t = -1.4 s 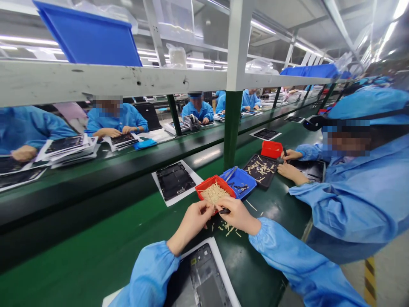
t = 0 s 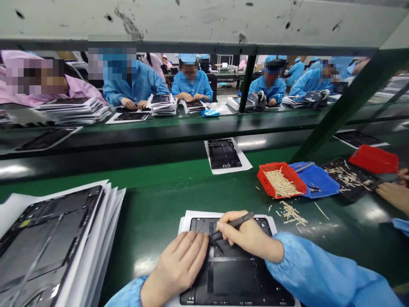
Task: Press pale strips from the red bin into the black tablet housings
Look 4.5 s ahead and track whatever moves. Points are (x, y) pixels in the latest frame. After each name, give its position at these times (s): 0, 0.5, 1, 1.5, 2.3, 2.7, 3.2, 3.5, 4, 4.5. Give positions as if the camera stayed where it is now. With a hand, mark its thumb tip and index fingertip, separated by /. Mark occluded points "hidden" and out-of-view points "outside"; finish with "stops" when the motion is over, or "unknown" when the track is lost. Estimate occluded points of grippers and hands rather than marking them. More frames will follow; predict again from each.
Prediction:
black tweezers: (235, 223) (234, 224) (227, 208) (222, 213) (222, 216) (221, 218) (226, 215) (228, 215) (228, 213) (227, 217)
left hand: (201, 253)/(209, 240) (198, 246)/(206, 235) (204, 239)/(209, 234) (204, 237)/(205, 227) (204, 236)/(204, 220) (204, 237)/(204, 219) (204, 235)/(204, 219) (203, 239)/(207, 223) (200, 240)/(210, 226) (202, 238)/(210, 221)
right hand: (217, 225)/(220, 233) (217, 223)/(218, 228) (214, 211)/(214, 214) (210, 216)/(207, 219) (209, 219)/(206, 221) (209, 220)/(205, 222) (214, 214)/(213, 219) stops

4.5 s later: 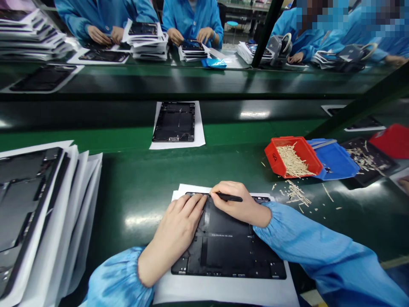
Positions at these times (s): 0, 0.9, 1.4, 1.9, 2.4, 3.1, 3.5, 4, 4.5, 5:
black tweezers: (227, 197) (228, 198) (231, 192) (230, 199) (238, 190) (238, 190) (238, 192) (242, 199) (235, 206) (240, 199)
right hand: (215, 194)/(211, 198) (217, 195)/(211, 197) (217, 191)/(214, 194) (218, 197)/(212, 199) (223, 191)/(221, 194) (224, 190)/(220, 192) (224, 191)/(220, 193) (226, 196)/(223, 199) (223, 202)/(217, 202) (225, 196)/(223, 200)

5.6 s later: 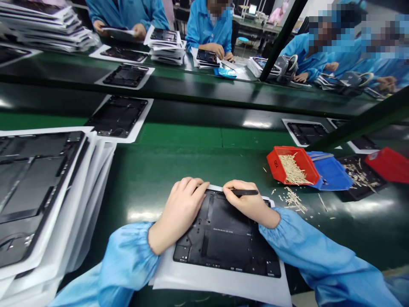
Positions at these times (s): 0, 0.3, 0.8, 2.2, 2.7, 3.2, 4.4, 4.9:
black tweezers: (242, 193) (233, 192) (228, 196) (284, 184) (340, 175) (334, 199) (298, 214) (298, 211)
left hand: (205, 196)/(210, 185) (208, 193)/(211, 188) (207, 195)/(209, 190) (206, 192)/(206, 190) (201, 194)/(209, 189) (266, 219)/(271, 211) (297, 200)/(303, 200) (299, 202)/(299, 204)
right hand: (226, 189)/(223, 193) (219, 190)/(216, 194) (216, 193)/(213, 195) (263, 180)/(257, 181) (327, 169)/(323, 172) (326, 200)/(317, 193) (309, 209)/(304, 205) (307, 210)/(300, 205)

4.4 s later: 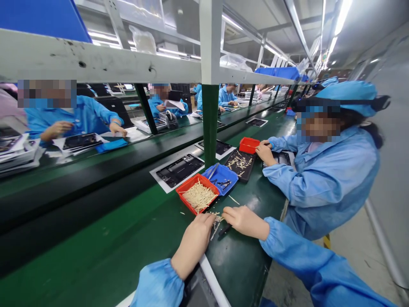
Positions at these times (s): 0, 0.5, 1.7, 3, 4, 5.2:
black tweezers: (225, 230) (224, 228) (219, 197) (211, 197) (208, 206) (213, 200)
left hand: (213, 224)/(218, 217) (218, 222)/(221, 221) (205, 201)/(205, 206) (199, 205)/(198, 201) (200, 207)/(203, 203) (202, 203)/(207, 194)
right hand: (228, 219)/(225, 218) (228, 221)/(223, 221) (213, 200)/(213, 201) (204, 197)/(204, 200) (208, 205)/(200, 205) (207, 199)/(204, 199)

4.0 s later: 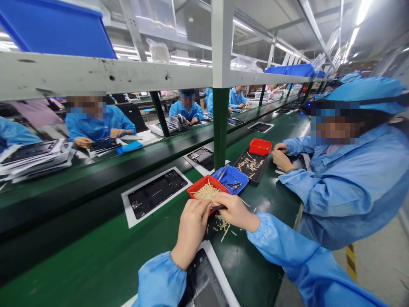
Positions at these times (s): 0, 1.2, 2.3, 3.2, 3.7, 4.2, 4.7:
black tweezers: (219, 207) (223, 201) (209, 248) (215, 226) (218, 218) (223, 208) (198, 237)
black tablet housing on white sheet: (157, 193) (157, 193) (157, 193) (106, 224) (105, 227) outside hidden
pale strip: (212, 201) (216, 196) (181, 251) hidden hidden hidden hidden
left hand: (211, 208)/(213, 204) (213, 203)/(218, 195) (175, 251)/(185, 243) (154, 227)/(154, 222) (117, 230)/(110, 223) outside unknown
right hand: (218, 206)/(211, 206) (218, 200)/(215, 199) (189, 250)/(183, 252) (200, 224)/(199, 226) (204, 218)/(204, 215) (214, 201)/(214, 201) (185, 244)/(189, 246)

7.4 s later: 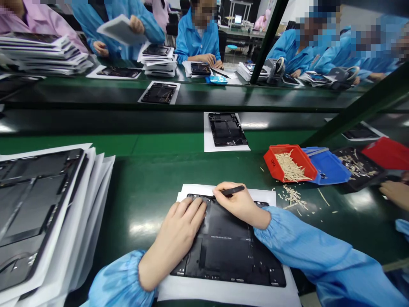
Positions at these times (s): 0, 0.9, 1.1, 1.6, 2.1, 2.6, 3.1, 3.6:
left hand: (198, 217)/(205, 203) (201, 214)/(208, 198) (202, 214)/(208, 198) (202, 214)/(209, 198) stops

